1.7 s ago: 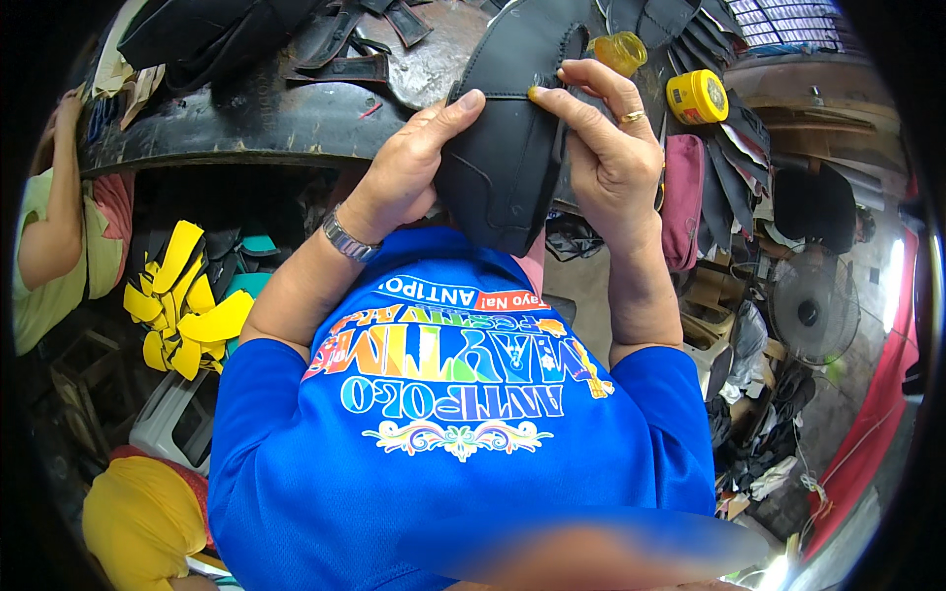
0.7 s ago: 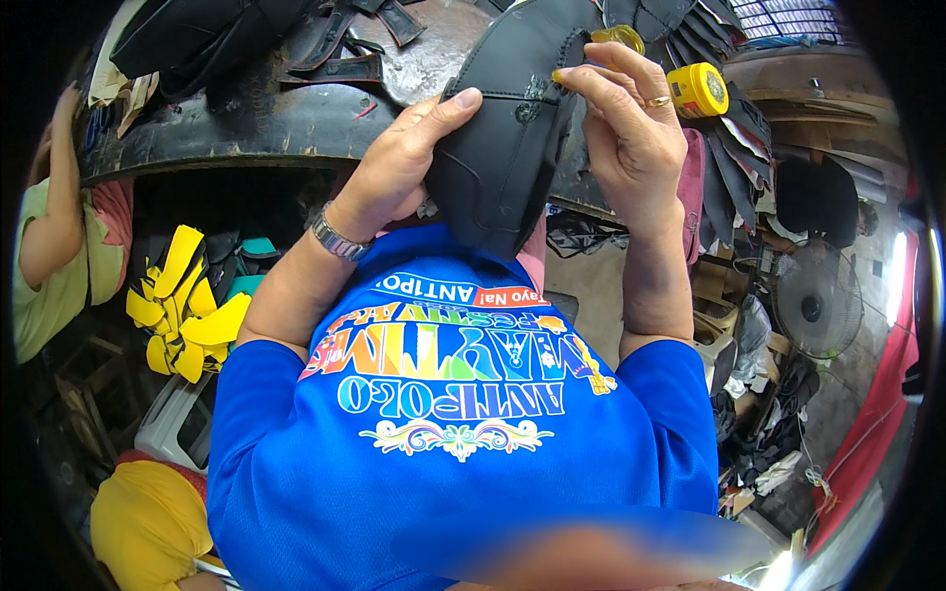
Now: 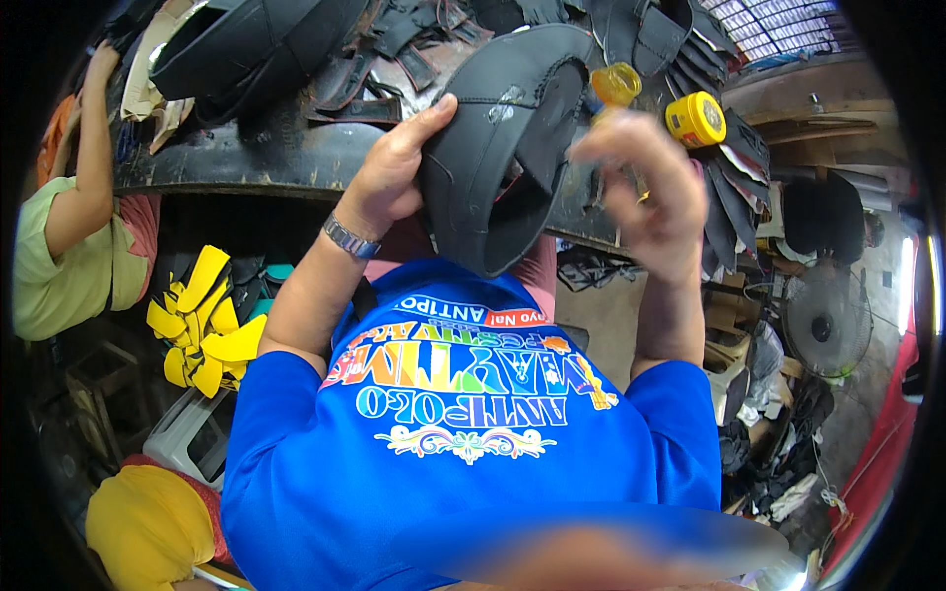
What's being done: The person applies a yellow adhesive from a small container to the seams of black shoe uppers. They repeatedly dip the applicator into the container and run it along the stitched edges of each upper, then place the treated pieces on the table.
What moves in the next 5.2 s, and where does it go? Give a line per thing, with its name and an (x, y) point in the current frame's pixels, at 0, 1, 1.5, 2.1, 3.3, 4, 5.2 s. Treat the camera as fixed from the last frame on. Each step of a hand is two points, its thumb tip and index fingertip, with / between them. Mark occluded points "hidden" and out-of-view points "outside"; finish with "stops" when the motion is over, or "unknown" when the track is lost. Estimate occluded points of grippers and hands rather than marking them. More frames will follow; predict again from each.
black leather shoe upper: (503, 145) (619, 148) (625, 140) outside (589, 37) stops
black leather shoe upper: hidden outside outside outside outside outside (495, 166)
left hand: (440, 95)/(489, 107) (429, 134)/(444, 124) (439, 159)/(446, 144) (429, 151)/(436, 138) (446, 165)/(449, 152) (427, 132)/(386, 90) (450, 114)/(490, 120)
right hand: (601, 181)/(581, 129) (650, 176)/(758, 119) (676, 131)/(750, 96) outside outside unknown

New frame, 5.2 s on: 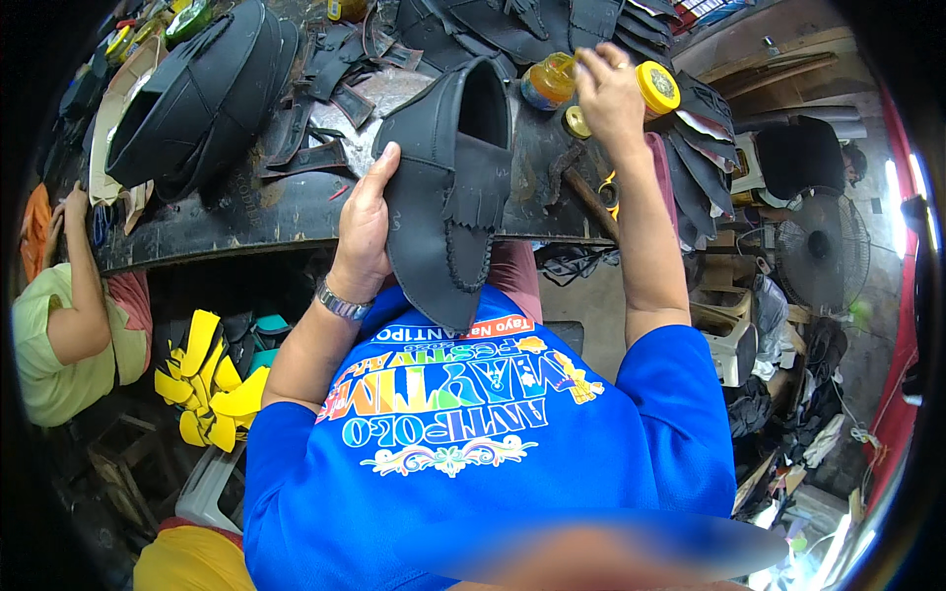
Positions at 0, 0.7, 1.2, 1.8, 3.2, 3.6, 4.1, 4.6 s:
black leather shoe upper: (448, 185) (464, 195) (461, 198) (462, 211) (419, 185) (453, 177) stops
left hand: (386, 147)/(428, 143) (414, 142)/(451, 141) (415, 145)/(453, 149) (417, 144)/(448, 147) (352, 140)/(398, 144) (398, 156)/(434, 151) (405, 159)/(436, 146) (409, 170)/(437, 150)
right hand: (576, 67)/(579, 52) (500, 155)/(466, 140) (500, 163)/(459, 146) (499, 181)/(459, 173) (475, 257)/(426, 217) (591, 78)/(575, 64) (559, 105)/(538, 84) (508, 139)/(476, 121)

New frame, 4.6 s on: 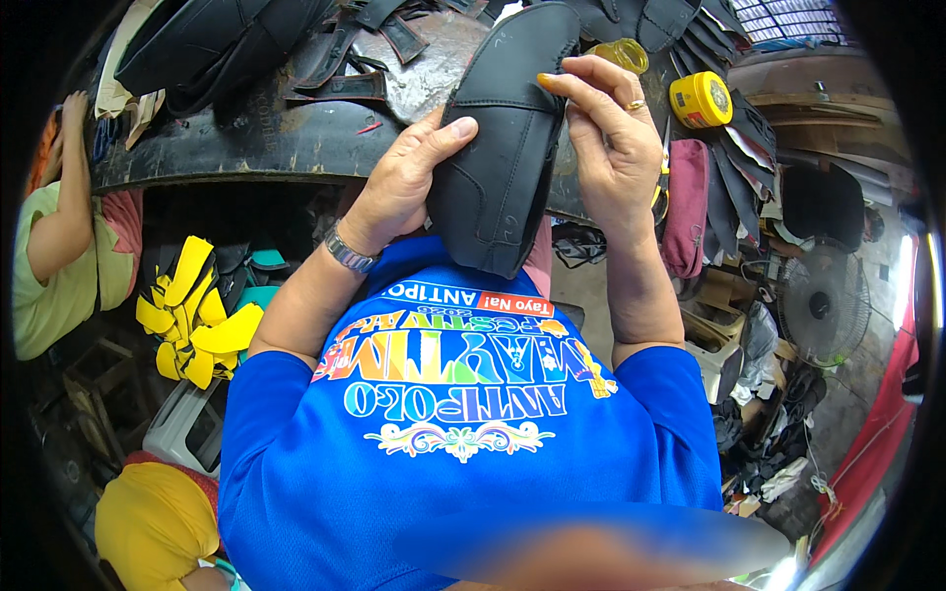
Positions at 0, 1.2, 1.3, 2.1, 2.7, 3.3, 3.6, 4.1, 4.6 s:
black leather shoe upper: (500, 140) (498, 144) (497, 145) (493, 125) (693, 122) (721, 112) (735, 132) outside hidden
left hand: (462, 117)/(492, 103) (461, 112)/(496, 101) (465, 114)/(496, 102) (429, 97)/(472, 94) (349, 86)/(367, 66) (332, 115)/(337, 99) (329, 114)/(335, 100) (331, 124)/(334, 110) (333, 132)/(338, 117)
right hand: (575, 110)/(549, 83) (556, 132)/(526, 112) (565, 125)/(524, 112) (539, 226)/(529, 212) (713, 168)/(813, 137) (738, 156)/(818, 155) (760, 203)/(831, 171) unknown

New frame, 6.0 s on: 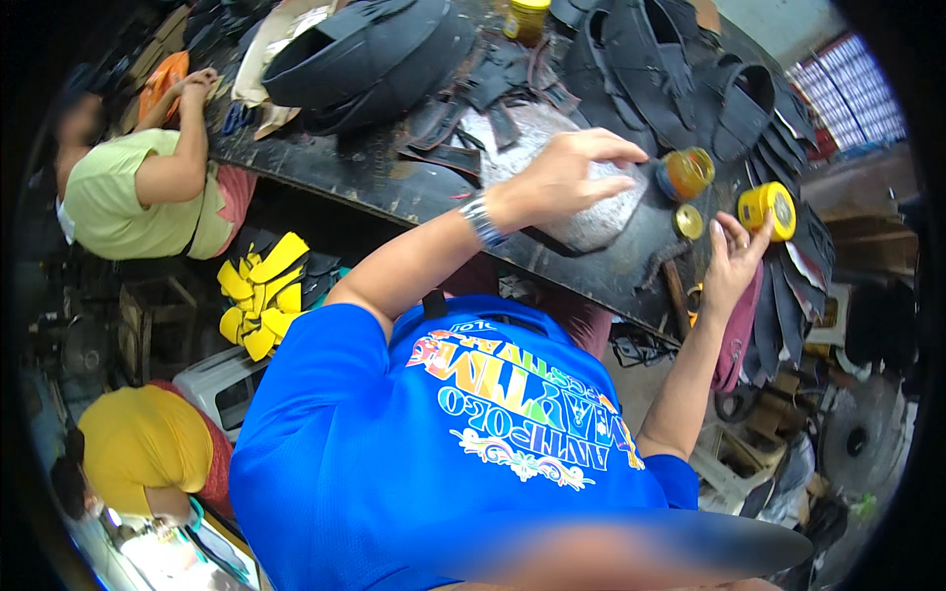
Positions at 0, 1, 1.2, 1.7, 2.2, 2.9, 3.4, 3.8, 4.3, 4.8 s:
black leather shoe upper: (362, 52) (348, 17) (487, 93) (579, 222) (582, 230) (589, 246) (588, 246) (583, 251) stops
left hand: (624, 187)/(638, 158) (386, 119)/(341, 80) (476, 133)/(473, 80) (558, 177)/(576, 174) (560, 170)/(590, 187) (580, 186)/(605, 198) (579, 187)/(604, 198) (578, 191)/(600, 203) (571, 183)/(593, 200) (569, 184)/(592, 198)
right hand: (715, 224)/(764, 210) outside unknown

